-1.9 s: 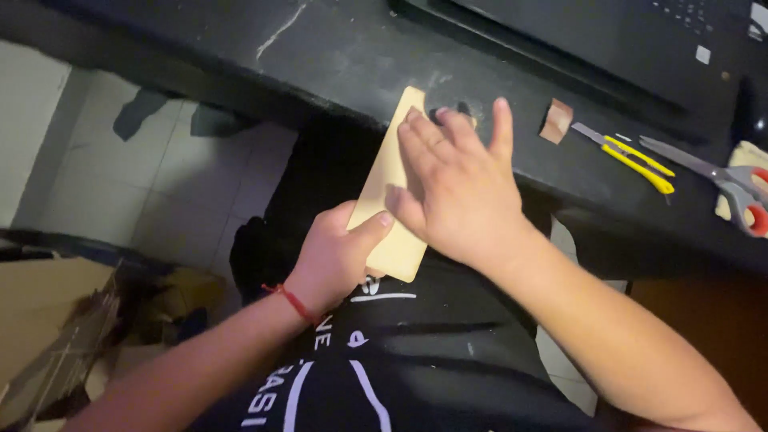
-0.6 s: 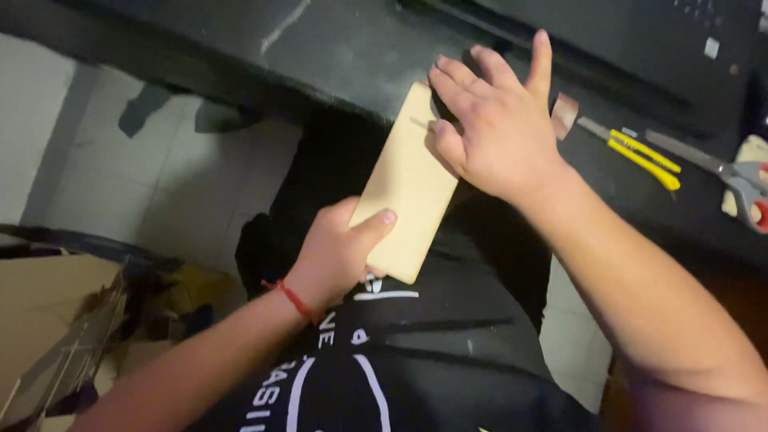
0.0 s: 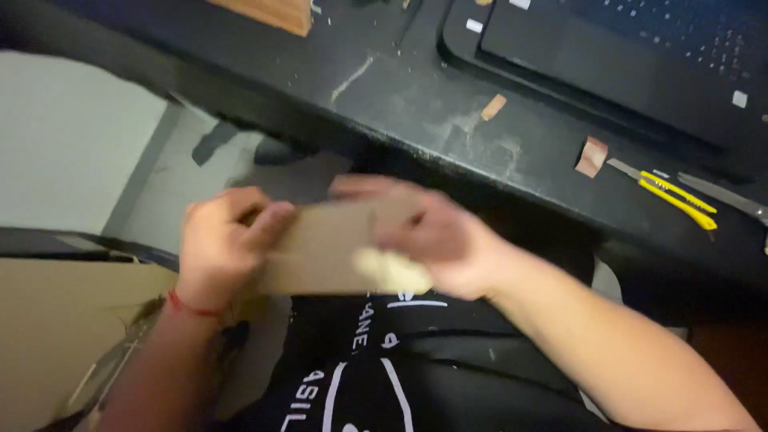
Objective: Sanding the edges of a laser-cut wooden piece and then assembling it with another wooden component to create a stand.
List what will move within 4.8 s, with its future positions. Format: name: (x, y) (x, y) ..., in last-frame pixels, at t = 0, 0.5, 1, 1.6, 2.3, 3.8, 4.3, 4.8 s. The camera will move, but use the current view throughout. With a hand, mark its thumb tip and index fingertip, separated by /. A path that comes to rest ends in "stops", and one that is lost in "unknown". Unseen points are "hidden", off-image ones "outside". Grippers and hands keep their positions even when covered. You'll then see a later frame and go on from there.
large slotted wooden panel with logo: (336, 246) (351, 173) (447, 244) (540, 209) (727, 119) hidden hidden hidden
left hand: (303, 214)/(283, 234) (333, 186)/(335, 130) (486, 333)/(448, 146) (507, 243)/(507, 142) (540, 145)/(547, 128) unknown
right hand: (378, 237)/(337, 192) (446, 134)/(427, 145) (432, 167)/(408, 173) (675, 243)/(573, 156) outside outside outside outside

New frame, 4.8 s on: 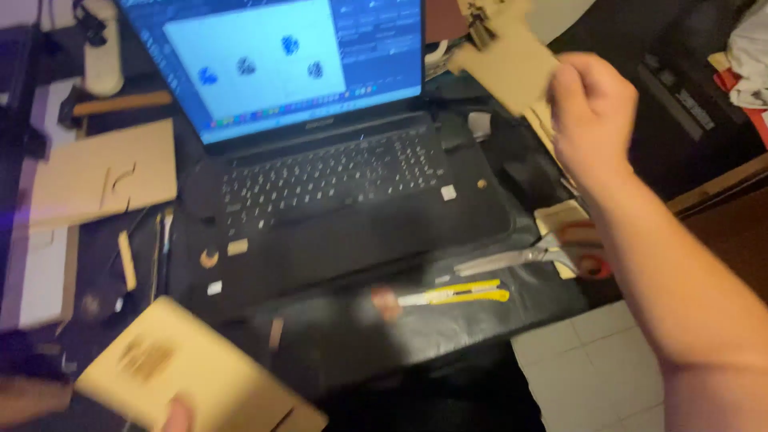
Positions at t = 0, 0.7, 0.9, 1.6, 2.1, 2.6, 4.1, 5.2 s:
large slotted wooden panel with logo: hidden (290, 408) outside outside outside outside outside outside
small notched wooden piece with logo: (510, 62) outside outside outside outside outside outside outside
right hand: (561, 67)/(548, 75) outside outside outside outside outside (442, 394)/(418, 353) outside/(379, 424)

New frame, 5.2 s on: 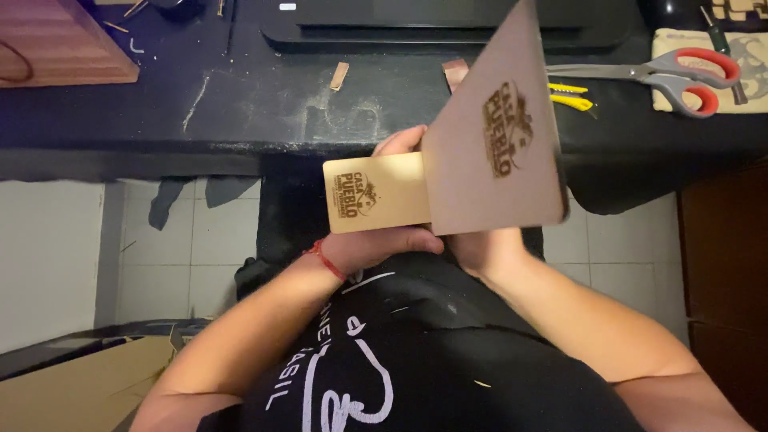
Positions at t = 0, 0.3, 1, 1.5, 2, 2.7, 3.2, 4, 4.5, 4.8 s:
large slotted wooden panel with logo: (486, 156) (434, 102) (431, 55) (412, 56) (398, 55) (390, 54) (416, 47) (390, 60) (424, 55) (413, 60)
small notched wooden piece with logo: (402, 190) (396, 168) (404, 97) (401, 105) (398, 108) (395, 105) (400, 95) (401, 108) (408, 97) (421, 117)
left hand: (435, 244)/(414, 131) (445, 228)/(423, 133) (429, 144)/(423, 155) (379, 129)/(386, 123) (390, 136)/(389, 117) (410, 146)/(407, 108) (425, 146)/(418, 101) (415, 144)/(404, 108) (422, 157)/(434, 105) (433, 148)/(434, 99)
right hand: (473, 155)/(450, 131) (478, 175)/(440, 107) (435, 127)/(441, 69) (436, 124)/(437, 71) (430, 154)/(468, 53) (415, 150)/(451, 62) (428, 152)/(457, 71) (434, 144)/(452, 86) (439, 145)/(451, 87) (442, 146)/(455, 90)

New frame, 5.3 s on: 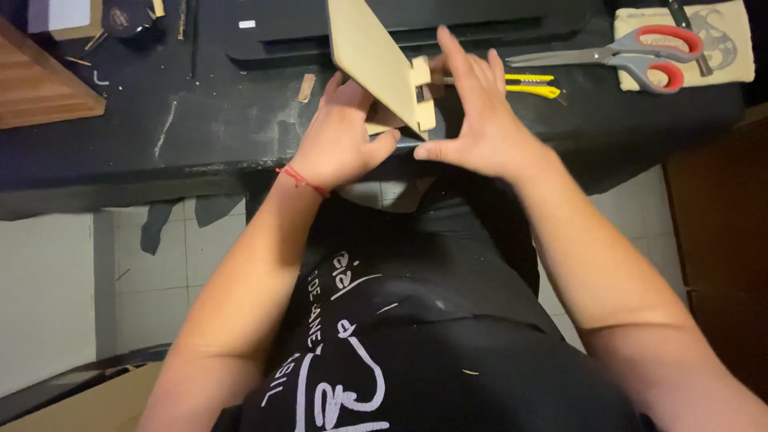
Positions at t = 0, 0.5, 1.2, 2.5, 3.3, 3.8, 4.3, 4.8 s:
large slotted wooden panel with logo: (376, 62) (375, 59) (378, 64) (371, 69) (372, 72) (369, 68) (334, 191) (340, 207)
small notched wooden piece with logo: (384, 116) (385, 120) (383, 120) (384, 121) (386, 115) (389, 114) (425, 141) (456, 163)
left hand: (393, 134)/(391, 96) (399, 129)/(402, 101) (398, 133)/(396, 98) (396, 131)/(399, 102) (396, 133)/(392, 120) (394, 133)/(393, 118) (394, 134)/(395, 97) (368, 114)/(401, 108)
right hand: (411, 157)/(441, 36) (396, 149)/(402, 3) (416, 155)/(453, 27) (413, 159)/(418, 123) (417, 144)/(425, 129) (417, 144)/(429, 130) (419, 184)/(435, 136) (431, 229)/(477, 75)

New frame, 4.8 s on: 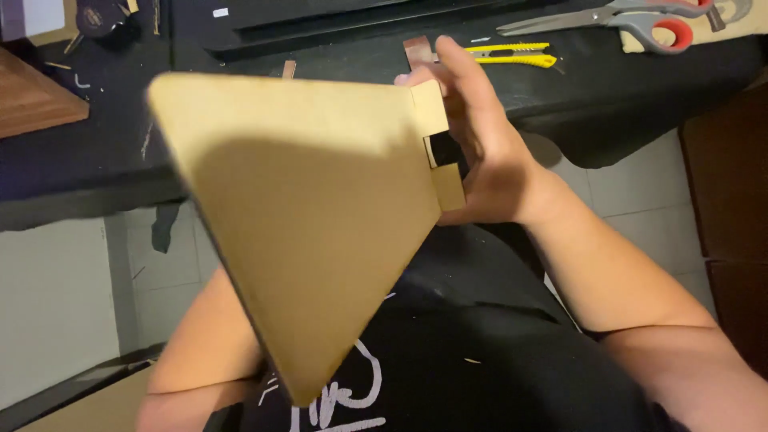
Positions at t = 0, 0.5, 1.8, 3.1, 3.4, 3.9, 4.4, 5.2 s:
large slotted wooden panel with logo: (318, 198) (360, 75) (355, 29) (363, 27) (369, 19) (369, 24) (370, 27) (371, 31)
small notched wooden piece with logo: (437, 144) (412, 96) (381, 92) (379, 115) (374, 99) (373, 101) (375, 103) (378, 107)
left hand: (343, 97)/(378, 88) (389, 153)/(386, 62) (391, 120)/(370, 102) (334, 88)/(344, 68) (351, 122)/(348, 69) (358, 123)/(342, 64) (349, 119)/(341, 68) (356, 133)/(351, 81)
right hand: (412, 214)/(447, 46) (391, 165)/(425, 11) (412, 148)/(427, 40) (403, 120)/(407, 61) (398, 108)/(411, 94) (400, 108)/(406, 86) (402, 107)/(406, 81) (410, 108)/(406, 87)

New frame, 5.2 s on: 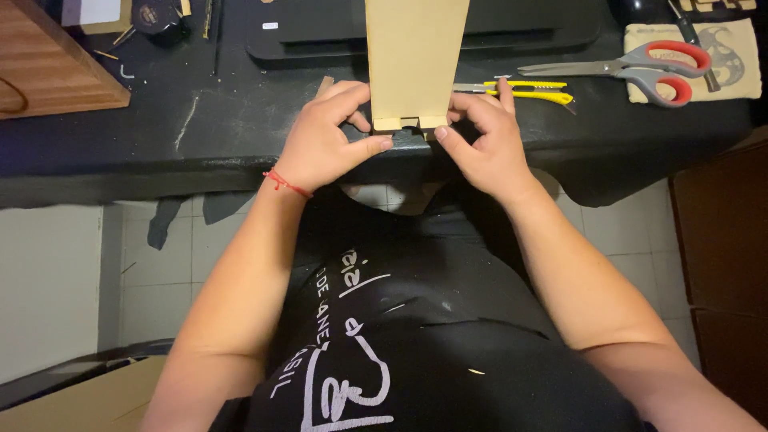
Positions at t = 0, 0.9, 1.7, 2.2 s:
large slotted wooden panel with logo: (414, 54) (414, 55) (416, 47) (403, 38)
left hand: (388, 145)/(389, 96) (385, 137)/(371, 132) (378, 125)/(374, 75) (391, 137)/(385, 90)
right hand: (440, 127)/(438, 108) (439, 124)/(439, 108) (476, 118)/(476, 91) (670, 129)/(666, 119)

